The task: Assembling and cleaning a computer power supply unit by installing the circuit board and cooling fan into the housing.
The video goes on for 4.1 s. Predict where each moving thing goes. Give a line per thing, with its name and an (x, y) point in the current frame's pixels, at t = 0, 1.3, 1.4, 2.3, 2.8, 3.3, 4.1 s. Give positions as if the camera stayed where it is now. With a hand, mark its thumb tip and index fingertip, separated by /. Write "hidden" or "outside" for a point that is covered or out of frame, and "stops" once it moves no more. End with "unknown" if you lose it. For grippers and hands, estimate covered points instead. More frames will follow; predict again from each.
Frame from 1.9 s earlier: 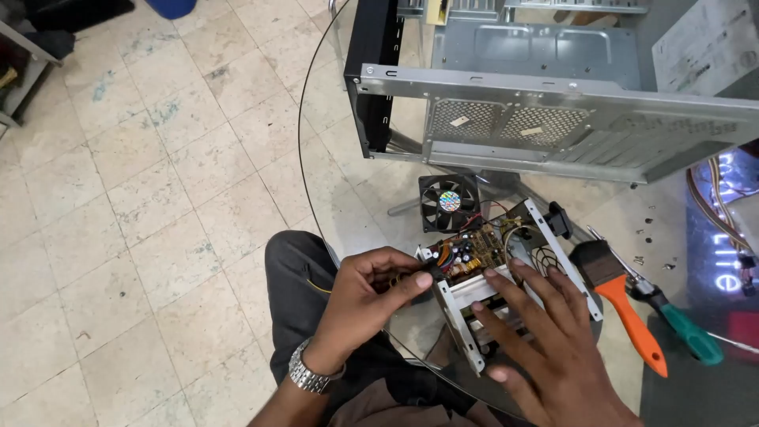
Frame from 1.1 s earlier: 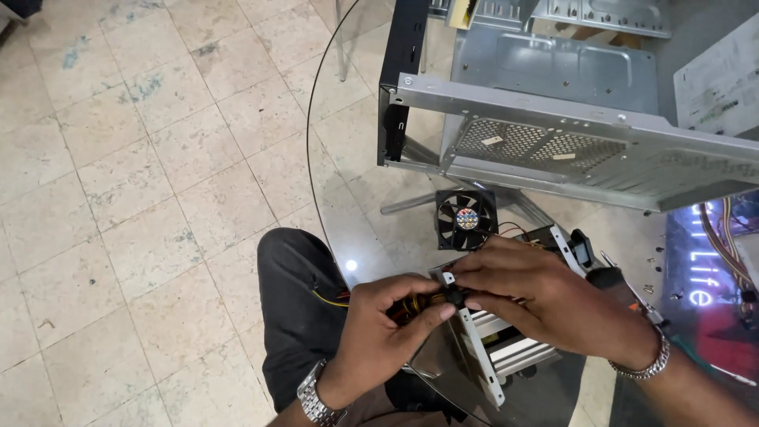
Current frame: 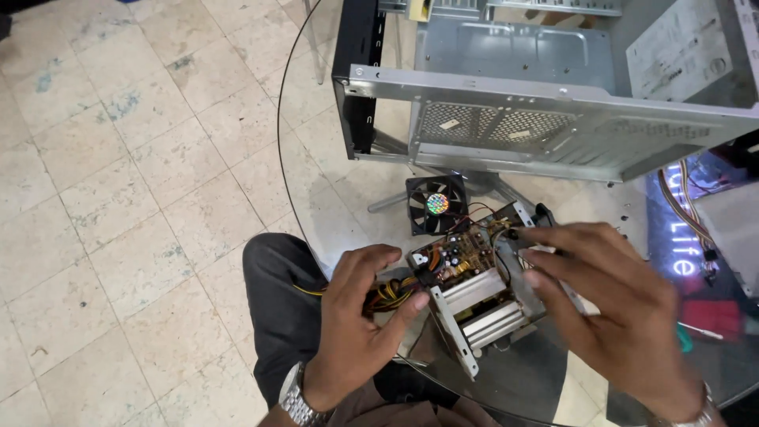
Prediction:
open power supply unit with circuit board and wires: (480, 288) (484, 297) (485, 297) (482, 300) (504, 296) (493, 298) (493, 298)
green-handled screwdriver: (681, 337) (681, 337) (681, 337) (681, 337) (698, 301) (723, 313) (736, 306)
left hand: (422, 293)/(400, 254) (506, 352)/(501, 293) (505, 354)/(500, 293) (530, 393)/(515, 296) (569, 349)/(556, 295) (659, 286)/(654, 255) (579, 211)/(572, 210)
right hand: (528, 276)/(523, 258) (518, 364)/(524, 353) (517, 362)/(524, 354) (657, 324)/(700, 303) (673, 330)/(696, 315) (697, 338)/(698, 320) (720, 337)/(714, 324)

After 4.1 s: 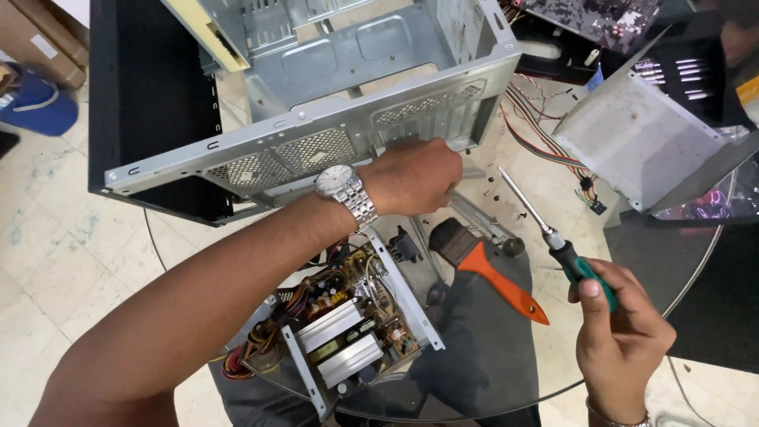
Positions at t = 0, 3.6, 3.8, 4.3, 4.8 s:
open power supply unit with circuit board and wires: (350, 323) (350, 323) (350, 323) (348, 309) (363, 302)
green-handled screwdriver: (563, 253) (538, 315) (499, 319) (529, 344) (479, 373)
left hand: (438, 192)/(420, 198) (269, 393)/(251, 389) (283, 388)/(259, 381) (296, 416)/(289, 383) (346, 388)/(334, 362)
right hand: (587, 279)/(586, 264) (670, 296)/(625, 266) (582, 334)/(540, 296) (608, 367)/(580, 312) (503, 394)/(548, 338)

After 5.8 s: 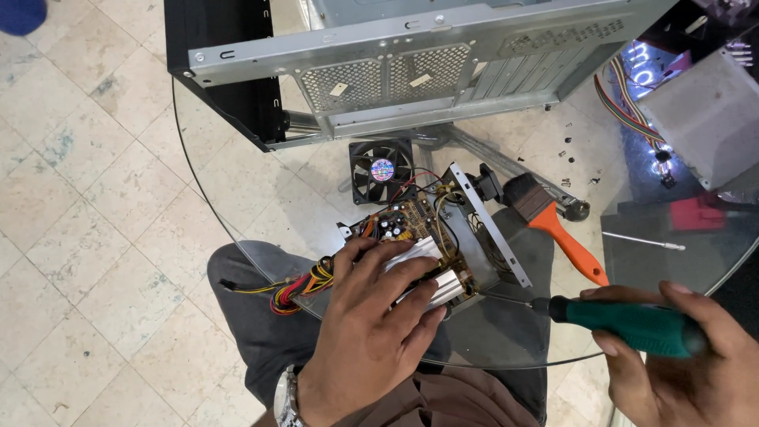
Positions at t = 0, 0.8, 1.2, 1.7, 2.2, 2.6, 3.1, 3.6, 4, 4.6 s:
open power supply unit with circuit board and wires: (433, 247) (430, 247) (429, 243) (425, 237) (429, 242) (428, 245) (427, 243) (426, 230) (431, 260) (431, 260)
green-handled screwdriver: (584, 313) (535, 326) (531, 312) (544, 319) (551, 324) (556, 321) (532, 314) (521, 299) (546, 315) (556, 319)
left hand: (446, 304)/(436, 288) (440, 302)/(435, 289) (440, 300)/(435, 285) (446, 344)/(428, 282) (443, 308)/(433, 289) (433, 291)/(431, 289) (428, 303)/(430, 290) (493, 324)/(483, 279) (325, 225)/(322, 252) (83, 180)/(107, 235)
right hand: (601, 342)/(658, 283) (582, 360)/(553, 294) (586, 333)/(557, 295) (606, 359)/(580, 314) (636, 358)/(601, 331) (644, 332)/(609, 317) (626, 342)/(575, 315) (563, 349)/(546, 303) (544, 355)/(574, 291) (559, 351)/(569, 311)

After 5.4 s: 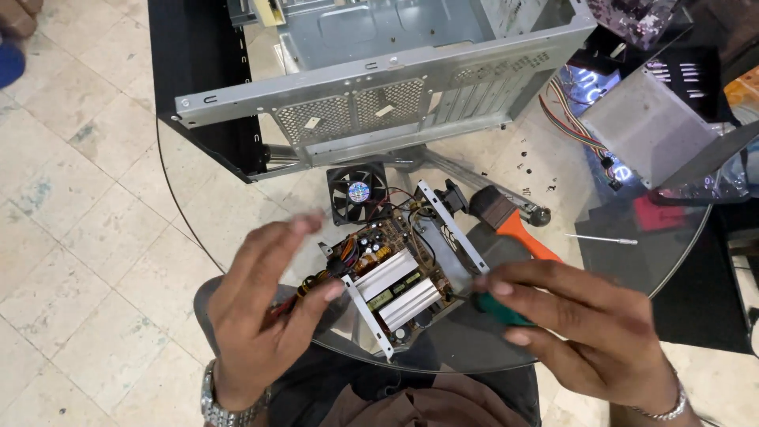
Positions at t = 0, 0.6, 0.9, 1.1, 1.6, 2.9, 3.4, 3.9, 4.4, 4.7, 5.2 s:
green-handled screwdriver: (492, 305) (439, 291) (444, 282) (441, 276) (468, 300) (705, 224) (617, 217) (513, 200) stops
orange-handled paintbrush: (515, 228) (515, 228) (515, 228) (515, 228) (515, 228) (515, 228) (515, 228) (515, 228) (531, 228) (498, 220) (392, 218)
left hand: (342, 285)/(302, 229) (249, 280)/(263, 305) (289, 263)/(292, 279) (284, 268)/(289, 292) (292, 274)/(291, 290) (293, 405)/(304, 405) (517, 378)/(495, 380) outside/(575, 389) (409, 368)/(330, 244) (402, 364)/(318, 246) (406, 363)/(305, 249)
right hand: (511, 334)/(499, 287) (510, 327)/(502, 277) (481, 317)/(514, 270) (485, 308)/(510, 257) (478, 313)/(509, 253) outside/(737, 226) (616, 230)/(660, 231) (559, 256)/(582, 248) (557, 250)/(591, 226) (494, 216)/(506, 210) (386, 255)/(366, 227)

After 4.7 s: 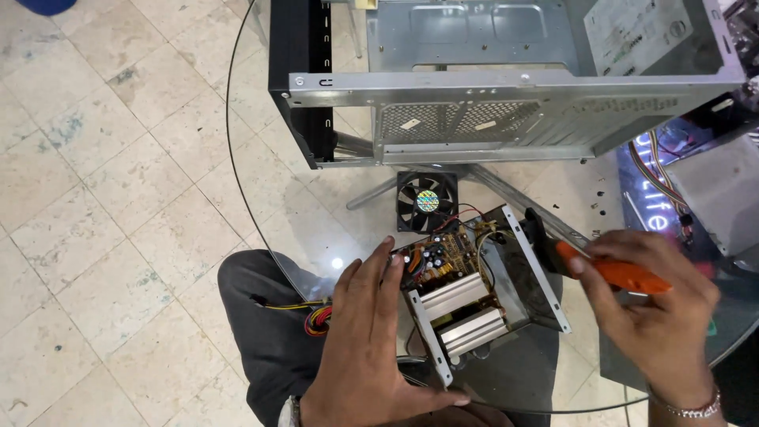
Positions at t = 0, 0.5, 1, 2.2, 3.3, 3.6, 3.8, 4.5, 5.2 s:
orange-handled paintbrush: (587, 263) (493, 245) (508, 295) (494, 286) (465, 262) (474, 251) (476, 243) (465, 219) (522, 257)
left hand: (469, 396)/(401, 256) (468, 393)/(382, 255) (467, 390)/(387, 257) (473, 396)/(392, 266) (471, 386)/(378, 264) (472, 387)/(386, 263) (474, 388)/(389, 263) (471, 386)/(398, 262) (474, 379)/(411, 261)
right hand: (583, 258)/(598, 254) (484, 283)/(469, 250) (494, 314)/(479, 296) (473, 296)/(458, 274) (461, 267)/(447, 252) (459, 266)/(451, 253) (453, 250)/(467, 248) (443, 229)/(470, 234) (484, 254)/(514, 274)

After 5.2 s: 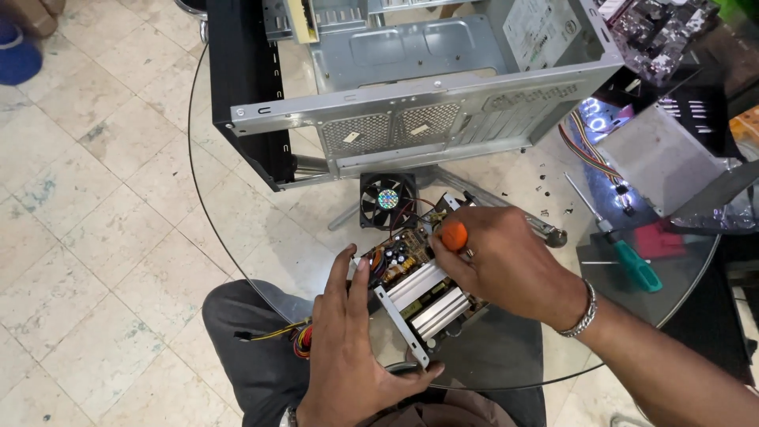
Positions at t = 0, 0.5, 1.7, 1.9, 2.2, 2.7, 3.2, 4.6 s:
orange-handled paintbrush: (451, 237) (465, 240) (485, 265) (485, 282) (490, 294) (540, 327) (524, 380) (535, 398)
left hand: (442, 363)/(364, 259) (443, 357)/(367, 259) (440, 353)/(362, 256) (442, 353)/(361, 256) (445, 356)/(356, 261) (446, 367)/(359, 258) (443, 363)/(362, 255) (439, 363)/(415, 278)
right hand: (432, 244)/(461, 258) (447, 256)/(476, 264) (470, 272)/(489, 281) (477, 293)/(489, 294) (475, 289)/(488, 289) (530, 331)/(535, 317) (514, 362)/(523, 369) (513, 383)/(530, 397)

